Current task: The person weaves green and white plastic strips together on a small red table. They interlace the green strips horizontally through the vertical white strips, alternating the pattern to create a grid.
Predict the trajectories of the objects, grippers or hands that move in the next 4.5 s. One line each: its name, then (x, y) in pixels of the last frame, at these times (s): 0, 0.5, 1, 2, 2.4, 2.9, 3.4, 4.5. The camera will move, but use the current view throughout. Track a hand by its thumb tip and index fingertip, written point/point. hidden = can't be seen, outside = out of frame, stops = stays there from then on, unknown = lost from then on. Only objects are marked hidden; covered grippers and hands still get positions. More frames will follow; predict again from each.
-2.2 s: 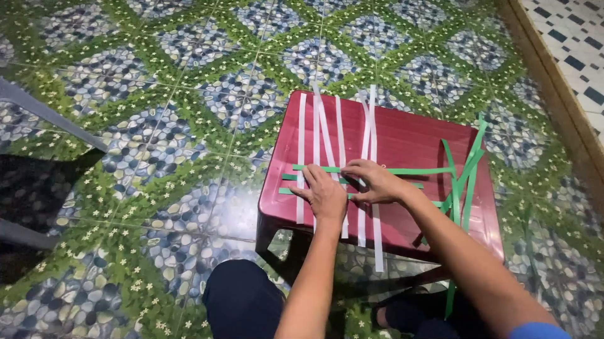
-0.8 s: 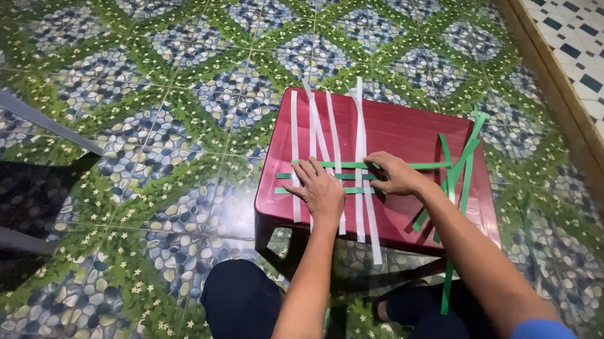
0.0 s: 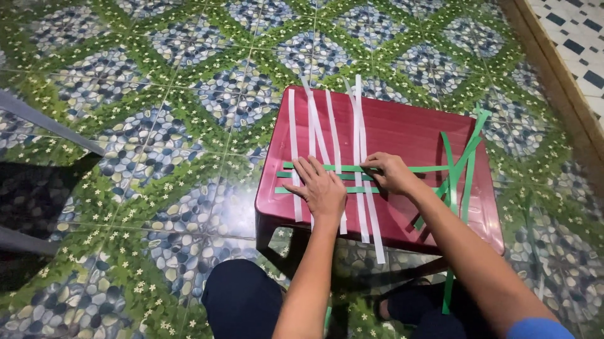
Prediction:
left hand: (331, 175)/(310, 158) (328, 177)/(317, 160) (328, 179)/(319, 161) (329, 179)/(325, 173) stops
right hand: (369, 173)/(363, 168) (366, 176)/(362, 169) (350, 191)/(350, 167) (348, 186)/(349, 168) (348, 186)/(349, 169) (341, 197)/(341, 169) (344, 195)/(340, 169) (346, 195)/(341, 166)

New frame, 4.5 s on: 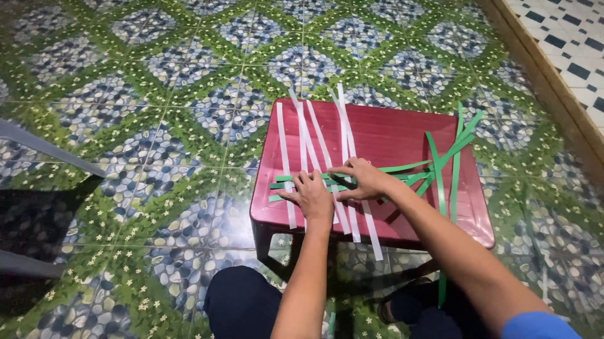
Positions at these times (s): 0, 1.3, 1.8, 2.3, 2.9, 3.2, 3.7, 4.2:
right hand: (337, 199)/(330, 172) (356, 195)/(349, 168) (352, 189)/(346, 170) (350, 179)/(342, 175) (336, 172)/(328, 163) (336, 168)/(331, 157) (325, 171)/(313, 167) (324, 172)/(319, 166)

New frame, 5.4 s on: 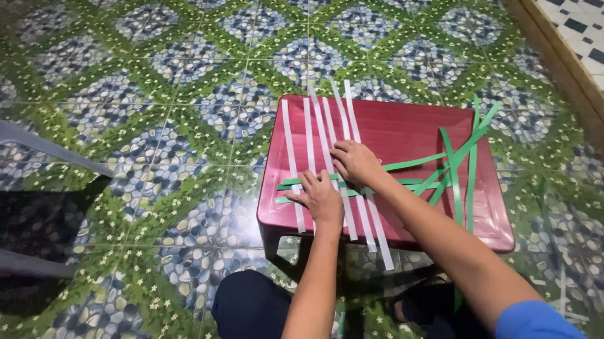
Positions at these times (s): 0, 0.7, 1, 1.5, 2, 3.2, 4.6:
right hand: (333, 161)/(330, 153) (316, 175)/(306, 164) (309, 159)/(299, 156) (299, 175)/(293, 177) (300, 173)/(296, 176) (471, 154)/(475, 146) (441, 184)/(439, 177)

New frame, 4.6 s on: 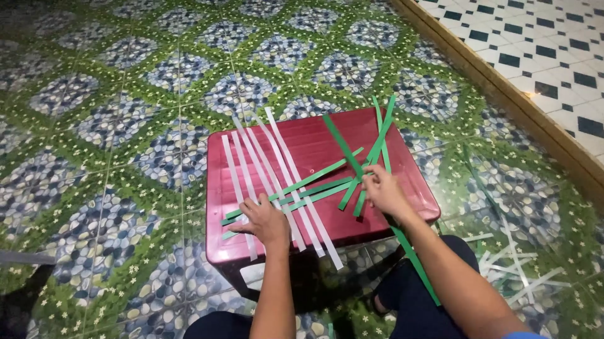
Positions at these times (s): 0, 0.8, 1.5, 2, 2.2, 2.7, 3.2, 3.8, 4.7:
long green plastic strip: (382, 205) (394, 188) (388, 161) (374, 160) (373, 159) (367, 161) (367, 165) (357, 153) (356, 149)
left hand: (265, 207)/(265, 204) (264, 206)/(266, 204) (271, 200)/(269, 185) (265, 175)/(261, 161) (275, 174)/(264, 162) (280, 191)/(273, 176) stops
right hand: (364, 178)/(362, 173) (348, 178)/(342, 173) (344, 163)/(339, 161) (343, 159)/(333, 158) (343, 159)/(334, 158) (340, 162)/(332, 162) (318, 171)/(314, 164) (315, 168)/(308, 166) (308, 170)/(301, 168)

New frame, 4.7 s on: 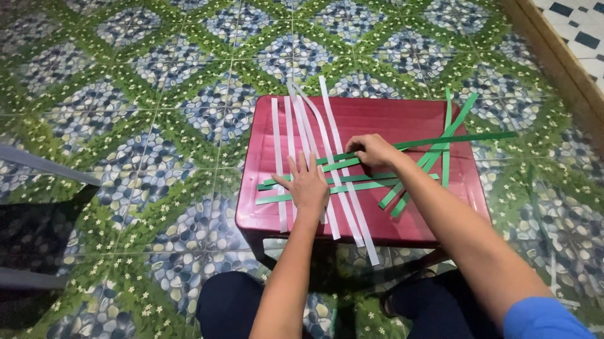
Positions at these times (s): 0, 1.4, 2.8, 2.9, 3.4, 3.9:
long green plastic strip: (415, 144) (392, 140) (389, 135) stops
white plastic strip: (308, 155) (308, 155) (307, 152) (307, 152) (301, 142) (302, 145)
left hand: (318, 168)/(313, 154) (312, 171)/(303, 157) (314, 178)/(313, 171) (315, 178)/(313, 172) (316, 179)/(309, 164) (315, 179)/(309, 162)
right hand: (354, 154)/(346, 150) (310, 157)/(307, 150) (300, 143)/(307, 134) (300, 144)/(307, 134) (296, 136)/(296, 141) (296, 136)/(298, 142)

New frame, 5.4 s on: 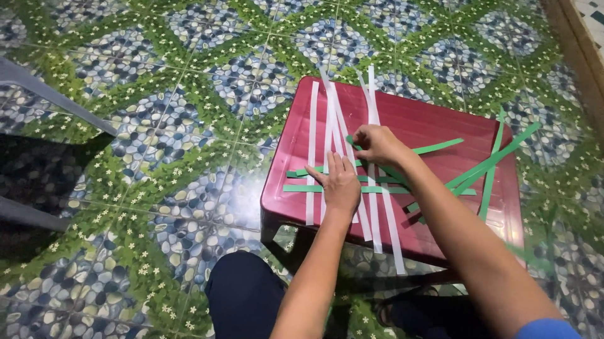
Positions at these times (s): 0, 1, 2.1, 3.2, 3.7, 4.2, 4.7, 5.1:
long green plastic strip: (439, 203) (435, 193) (453, 161) (430, 164) (426, 141) (429, 144) (420, 151) (418, 158)
right hand: (357, 156)/(355, 141) (355, 152)/(351, 140) (353, 138)/(349, 132) (351, 149)/(346, 133) (354, 153)/(350, 135) (366, 145)/(361, 133) (351, 153)/(346, 146) (327, 145)/(325, 140)

